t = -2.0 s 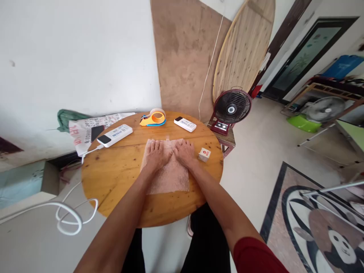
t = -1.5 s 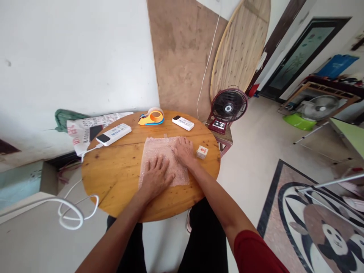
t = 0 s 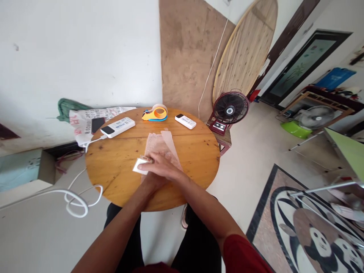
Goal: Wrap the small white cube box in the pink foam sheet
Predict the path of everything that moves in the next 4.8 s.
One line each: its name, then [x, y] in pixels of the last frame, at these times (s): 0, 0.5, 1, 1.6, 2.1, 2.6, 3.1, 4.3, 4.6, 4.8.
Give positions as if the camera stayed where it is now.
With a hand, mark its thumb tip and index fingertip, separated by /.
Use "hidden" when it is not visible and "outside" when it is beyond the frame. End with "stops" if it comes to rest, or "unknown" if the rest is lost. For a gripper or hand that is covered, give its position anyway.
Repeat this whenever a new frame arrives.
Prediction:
small white cube box: hidden [172, 151] [168, 155] [169, 156] [168, 157] [168, 157] [169, 155] [170, 157] stops

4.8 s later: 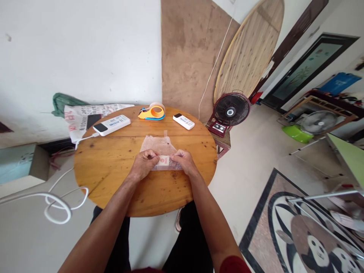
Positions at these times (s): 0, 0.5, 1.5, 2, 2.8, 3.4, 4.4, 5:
left hand: [161, 158]/[156, 161] [161, 158]/[159, 154] [147, 161]/[143, 160] unknown
right hand: [171, 157]/[173, 158] [171, 157]/[173, 156] [163, 161]/[162, 159] [163, 161]/[162, 159] [164, 161]/[162, 160] [164, 161]/[163, 159] [174, 156]/[176, 152] [177, 160]/[178, 160]

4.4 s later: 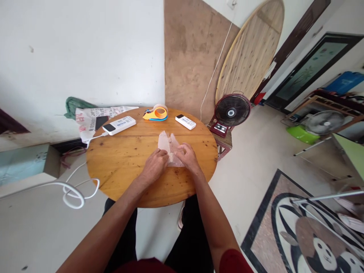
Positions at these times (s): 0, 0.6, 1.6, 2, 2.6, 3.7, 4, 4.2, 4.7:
left hand: [166, 159]/[167, 163] [167, 160]/[167, 163] [165, 159]/[169, 158] [166, 158]/[165, 162] [167, 159]/[165, 162] [167, 158]/[163, 155] [167, 158]/[163, 155] [166, 158]/[163, 155] [166, 157]/[171, 153]
right hand: [176, 153]/[178, 150] [179, 158]/[180, 158] [172, 156]/[175, 142] [171, 159]/[171, 143] [175, 157]/[174, 146] [170, 146]/[172, 146] [168, 144]/[169, 146] [165, 143]/[167, 149] [169, 146]/[167, 146]

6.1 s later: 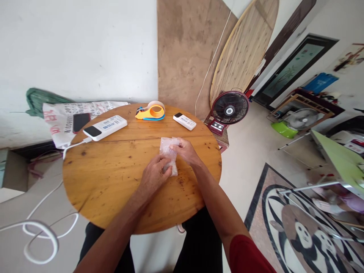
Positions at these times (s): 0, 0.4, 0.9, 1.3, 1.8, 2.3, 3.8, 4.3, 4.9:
pink foam sheet: [169, 155] [170, 163] [170, 173] [169, 178] [170, 163] [168, 161] stops
left hand: [169, 166]/[170, 162] [168, 165]/[161, 153] [164, 175]/[169, 166] [165, 175]/[171, 165] [171, 160]/[171, 159] [172, 161]/[170, 157] [169, 162]/[168, 158] [168, 160]/[169, 158] [169, 159]/[169, 156]
right hand: [170, 147]/[172, 146] [173, 162]/[172, 161] [175, 175]/[171, 175] [176, 181]/[168, 176] [171, 157]/[169, 157] [171, 163]/[169, 154] [169, 160]/[164, 152] [168, 160]/[163, 152] [168, 160]/[165, 158]

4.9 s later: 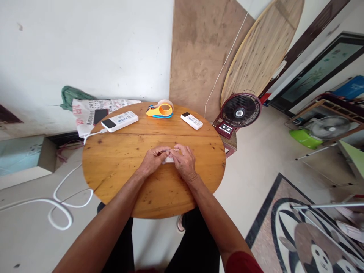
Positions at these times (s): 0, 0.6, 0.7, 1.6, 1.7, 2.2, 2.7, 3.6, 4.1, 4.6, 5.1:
left hand: [171, 153]/[173, 151] [170, 151]/[170, 150] [170, 151]/[170, 150] [172, 153]/[169, 151] [172, 153]/[169, 151] [171, 152]/[170, 150] [172, 152]/[170, 148] [167, 151]/[164, 142] [165, 149]/[162, 141] [160, 148]/[159, 143] [168, 154]/[168, 144]
right hand: [171, 154]/[168, 153] [171, 156]/[169, 155] [172, 156]/[169, 155] [171, 160]/[170, 160] [174, 157]/[173, 156] [173, 157]/[170, 151] [174, 155]/[173, 148] [170, 157]/[167, 154] [185, 149]/[180, 144] [181, 152]/[177, 148] [172, 161]/[173, 143]

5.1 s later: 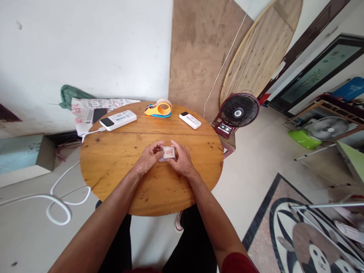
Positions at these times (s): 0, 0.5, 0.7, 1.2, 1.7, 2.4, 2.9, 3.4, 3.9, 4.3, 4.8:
left hand: [166, 152]/[165, 143] [166, 152]/[167, 147] [165, 151]/[163, 142] [167, 151]/[163, 139] [167, 151]/[164, 142] [167, 155]/[166, 141] [167, 155]/[165, 139] [168, 155]/[165, 140] [168, 155]/[165, 140] [168, 155]/[165, 140] [153, 148]/[150, 133]
right hand: [170, 159]/[171, 141] [169, 159]/[170, 142] [169, 161]/[169, 142] [168, 159]/[168, 145] [168, 159]/[169, 145] [170, 155]/[173, 141] [170, 157]/[174, 139] [171, 157]/[174, 141] [171, 156]/[170, 144] [170, 156]/[168, 148] [188, 143]/[188, 136]

